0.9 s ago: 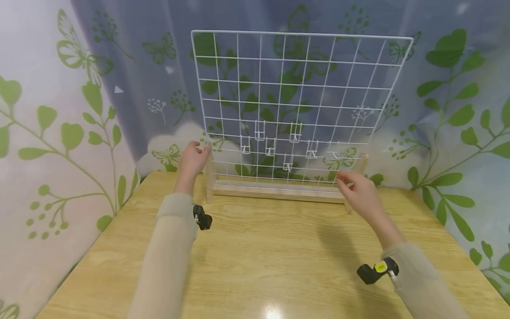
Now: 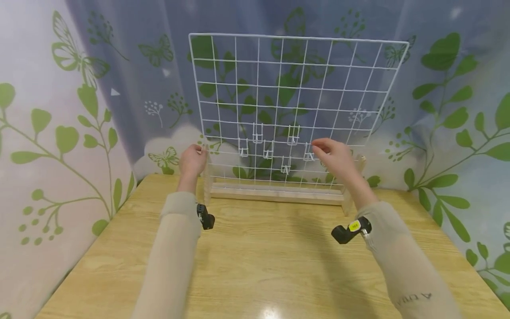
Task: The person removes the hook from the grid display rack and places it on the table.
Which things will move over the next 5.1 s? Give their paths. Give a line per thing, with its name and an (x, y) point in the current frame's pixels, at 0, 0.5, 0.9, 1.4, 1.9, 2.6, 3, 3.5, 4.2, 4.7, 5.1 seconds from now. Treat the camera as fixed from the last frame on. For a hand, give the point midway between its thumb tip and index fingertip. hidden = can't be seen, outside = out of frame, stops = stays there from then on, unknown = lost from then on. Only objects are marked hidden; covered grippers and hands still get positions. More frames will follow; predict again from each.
white metal hook: (293, 136) (293, 136) (293, 136) (293, 137) (291, 137) (291, 135) (291, 135) (292, 142) (284, 168) (275, 192) (269, 203)
right hand: (309, 146) (305, 138) (299, 136) (291, 136) (288, 136) (286, 134) (288, 134) (288, 143) (281, 169) (273, 192) (269, 206)

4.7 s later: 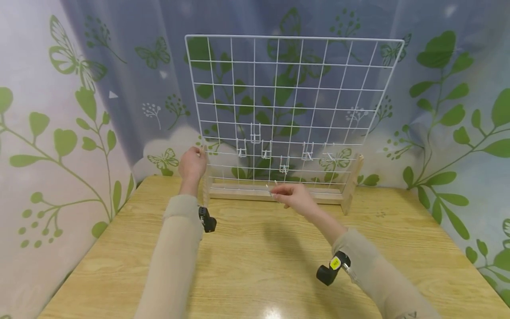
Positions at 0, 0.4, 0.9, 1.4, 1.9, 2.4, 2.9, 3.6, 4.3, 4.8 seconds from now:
white metal hook: (273, 191) (267, 203) (262, 220) (256, 233) (253, 241) stops
right hand: (272, 192) (267, 206) (264, 221) (258, 232) (255, 238) (258, 238) (264, 235) (276, 222) (303, 176) (315, 159)

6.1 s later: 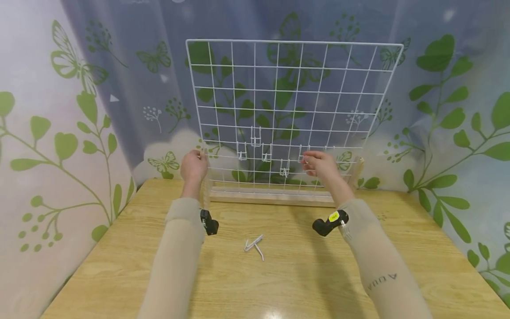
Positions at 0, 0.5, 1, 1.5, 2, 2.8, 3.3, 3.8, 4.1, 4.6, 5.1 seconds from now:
white metal hook: (305, 157) (305, 154) (303, 156) (303, 167) (295, 191) (283, 228) (280, 242) (278, 248) stops
right hand: (302, 154) (302, 153) (301, 155) (301, 168) (295, 191) (284, 226) (282, 240) (279, 246) (279, 246) (284, 244) (290, 230)

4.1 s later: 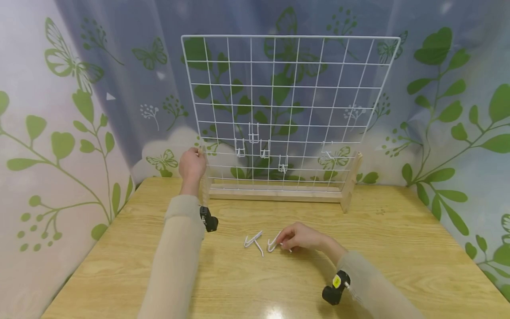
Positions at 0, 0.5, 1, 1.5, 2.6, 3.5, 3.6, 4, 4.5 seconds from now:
right hand: (278, 242) (283, 240) (289, 226) (299, 213) (326, 181) (333, 150) (333, 149) (327, 150) (322, 150)

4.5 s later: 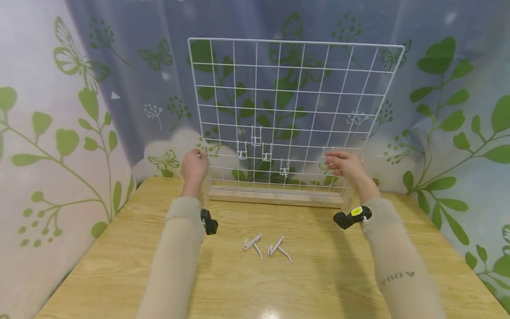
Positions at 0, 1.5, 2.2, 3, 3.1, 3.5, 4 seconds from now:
white metal hook: (329, 159) (333, 160) (323, 183) (314, 203) (312, 206) (308, 219) (303, 231)
right hand: (324, 155) (326, 159) (319, 181) (310, 202) (308, 205) (306, 218) (303, 229)

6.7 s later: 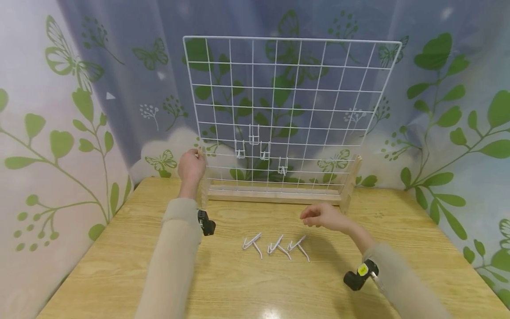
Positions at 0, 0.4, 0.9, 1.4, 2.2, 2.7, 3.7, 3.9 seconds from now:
right hand: (300, 216) (296, 202) (292, 181) (286, 162) (269, 135) (258, 134) (251, 137) (250, 137)

